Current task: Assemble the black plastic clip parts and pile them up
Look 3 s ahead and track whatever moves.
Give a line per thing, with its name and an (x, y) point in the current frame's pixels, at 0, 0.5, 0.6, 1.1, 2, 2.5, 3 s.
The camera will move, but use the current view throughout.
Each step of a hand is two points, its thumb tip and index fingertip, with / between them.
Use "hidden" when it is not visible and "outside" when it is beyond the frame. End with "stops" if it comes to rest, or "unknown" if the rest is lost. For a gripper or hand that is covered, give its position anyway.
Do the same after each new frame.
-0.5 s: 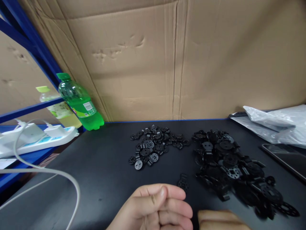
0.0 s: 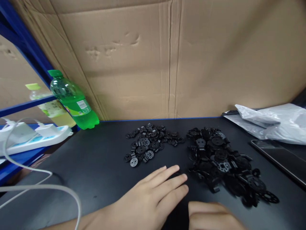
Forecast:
black perforated clip half: (176, 185) (174, 191) (173, 192) (183, 214) (183, 214) (183, 217) (186, 207)
left hand: (170, 208)/(194, 199) (169, 199)/(184, 192) (172, 202)/(182, 189) outside/(201, 214) outside/(196, 215) outside/(199, 219) (190, 225)/(189, 225)

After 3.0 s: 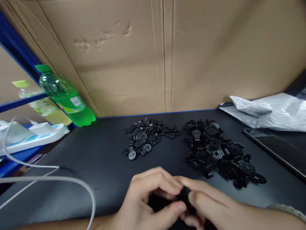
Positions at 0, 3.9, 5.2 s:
black two-hole clip half: (132, 155) hidden (186, 204)
left hand: (185, 207)/(184, 207) (132, 168)/(143, 168) (194, 219)/(198, 198)

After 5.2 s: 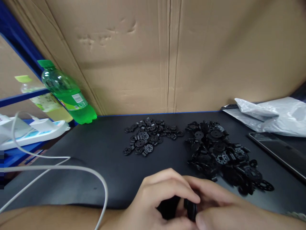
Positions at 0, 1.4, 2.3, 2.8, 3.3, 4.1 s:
black two-hole clip half: (191, 210) (193, 215) (190, 197) (184, 192) (184, 186) (209, 143)
left hand: (198, 225)/(203, 203) outside/(206, 213) (178, 189)/(185, 194) (182, 179)/(177, 188) (177, 185)/(173, 199) (172, 182)/(181, 165)
right hand: outside/(185, 207) (202, 226)/(189, 216) (193, 221)/(179, 214) (197, 214)/(178, 210) (191, 192)/(185, 187) (220, 137)/(212, 134)

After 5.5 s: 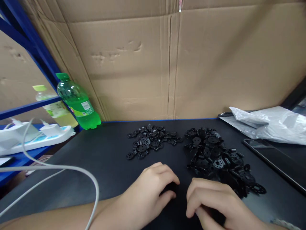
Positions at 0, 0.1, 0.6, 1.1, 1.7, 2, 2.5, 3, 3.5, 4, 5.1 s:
black plastic clip part: (172, 187) (175, 183) (185, 198) (187, 207) (189, 207) (189, 209) (190, 191) (179, 189) (178, 180) (199, 143) hidden
left hand: (172, 193)/(181, 188) (175, 188)/(183, 182) (189, 209)/(199, 192) (195, 222)/(205, 201) (197, 224)/(204, 204) (200, 227)/(203, 206) (175, 181)/(182, 179) (174, 173)/(173, 176) (168, 172)/(168, 185) (165, 176)/(167, 176) (178, 193)/(174, 162)
right hand: (198, 203)/(190, 220) (194, 207)/(190, 214) (180, 208)/(173, 204) (187, 214)/(178, 218) (194, 216)/(184, 213) (195, 217)/(183, 212) (200, 214)/(167, 174) (185, 212)/(165, 165) (188, 215)/(175, 176) (213, 145)/(205, 147) unknown

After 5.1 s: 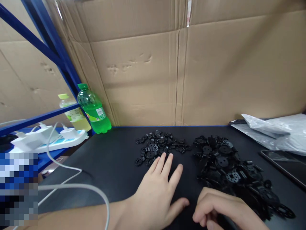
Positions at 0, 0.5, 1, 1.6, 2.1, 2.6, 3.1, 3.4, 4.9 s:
black plastic clip part: hidden hidden (181, 180) (200, 209) (198, 217) outside outside outside (203, 196)
left hand: (189, 206)/(183, 171) (187, 203)/(188, 178) (182, 188)/(192, 174) (203, 226)/(206, 205) (196, 224)/(213, 217) outside outside outside (187, 208)/(197, 210)

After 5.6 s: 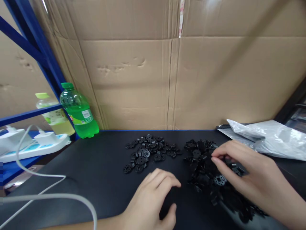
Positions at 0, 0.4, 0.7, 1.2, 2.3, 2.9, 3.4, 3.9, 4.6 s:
black plastic clip part: hidden hidden hidden (191, 227) outside outside (188, 212) (192, 209) (205, 147)
black perforated clip half: hidden (163, 165) (165, 169) (168, 176) (168, 176) (168, 176) (168, 176) (168, 176) hidden
left hand: (169, 203)/(180, 186) (186, 225)/(177, 179) (170, 202)/(187, 192) outside/(195, 224) outside (186, 227)/(198, 226) (175, 207)/(182, 199) (182, 214)/(188, 225) (166, 188)/(178, 182)
right hand: (215, 160)/(216, 163) (206, 194)/(199, 207) (204, 195)/(205, 209) outside/(176, 224) outside outside outside/(170, 209) (195, 225)/(180, 228) (212, 153)/(208, 147)

